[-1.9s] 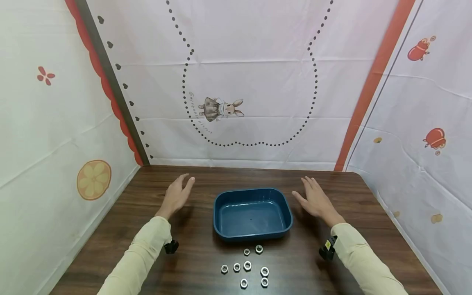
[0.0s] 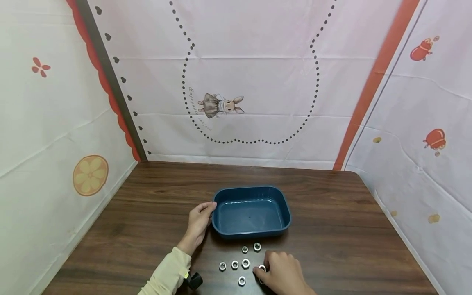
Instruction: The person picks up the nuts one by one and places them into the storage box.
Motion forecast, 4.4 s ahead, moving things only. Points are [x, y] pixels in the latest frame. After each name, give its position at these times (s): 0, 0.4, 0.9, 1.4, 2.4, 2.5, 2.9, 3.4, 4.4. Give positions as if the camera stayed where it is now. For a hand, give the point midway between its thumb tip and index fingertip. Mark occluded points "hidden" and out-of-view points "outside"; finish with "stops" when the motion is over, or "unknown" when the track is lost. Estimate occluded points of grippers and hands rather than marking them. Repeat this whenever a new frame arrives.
silver hex nut: [263, 268] [265, 267] [272, 241] [254, 227] [229, 207] stops
right hand: [257, 273] [262, 270] [267, 244] [253, 207] [226, 211] [224, 212] [223, 212] [228, 202] [260, 282]

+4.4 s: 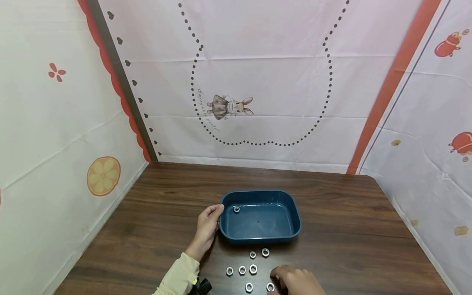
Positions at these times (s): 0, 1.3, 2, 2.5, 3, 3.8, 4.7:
silver hex nut: [271, 287] [272, 286] [267, 221] [254, 207] [249, 204] [246, 208] [245, 207]
right hand: [268, 289] [270, 291] [264, 224] [249, 210] [244, 207] [243, 212] [254, 221]

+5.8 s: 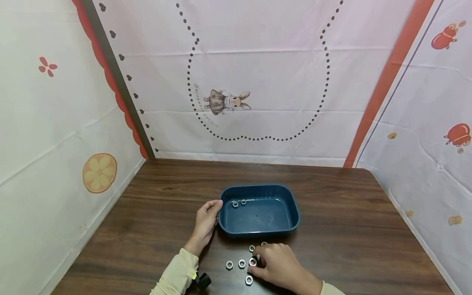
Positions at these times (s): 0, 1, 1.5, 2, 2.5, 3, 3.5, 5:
silver hex nut: [252, 262] [255, 260] [257, 249] [253, 215] [242, 206] [238, 205] [234, 210] [228, 211]
right hand: [248, 266] [250, 265] [252, 253] [247, 219] [236, 211] [231, 210] [229, 216] [252, 256]

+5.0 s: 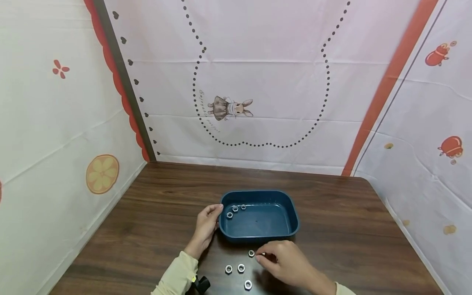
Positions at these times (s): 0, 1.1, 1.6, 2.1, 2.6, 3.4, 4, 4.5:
silver hex nut: [248, 284] [248, 284] [247, 285] [248, 284] [248, 270] [254, 229] [250, 207] [244, 205]
right hand: [253, 259] [243, 290] [243, 292] [243, 290] [244, 276] [251, 233] [247, 211] [241, 208]

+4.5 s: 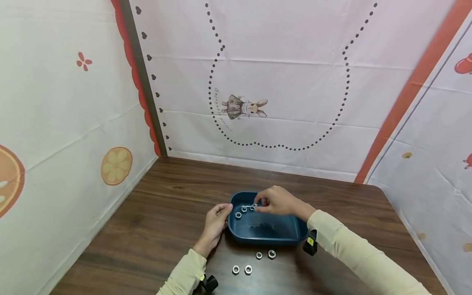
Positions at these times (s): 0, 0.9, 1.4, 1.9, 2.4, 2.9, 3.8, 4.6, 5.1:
silver hex nut: [255, 206] [248, 214] stops
silver hex nut: [271, 254] [271, 254] [271, 254] [271, 254] [271, 254] [271, 254] [273, 253] [276, 251] [274, 235]
right hand: [252, 208] [244, 216] [246, 206] [266, 215] [277, 249] [272, 259] [271, 259] [274, 257] [270, 238]

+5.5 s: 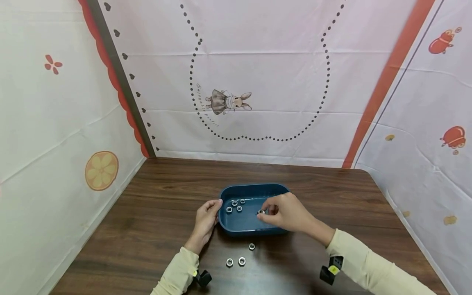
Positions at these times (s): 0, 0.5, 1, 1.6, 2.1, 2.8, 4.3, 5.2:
silver hex nut: [261, 212] [258, 198] [254, 194] [250, 196] [248, 203] stops
right hand: [257, 216] [253, 202] [250, 198] [245, 197] [243, 206] [243, 199] [248, 248] [251, 250]

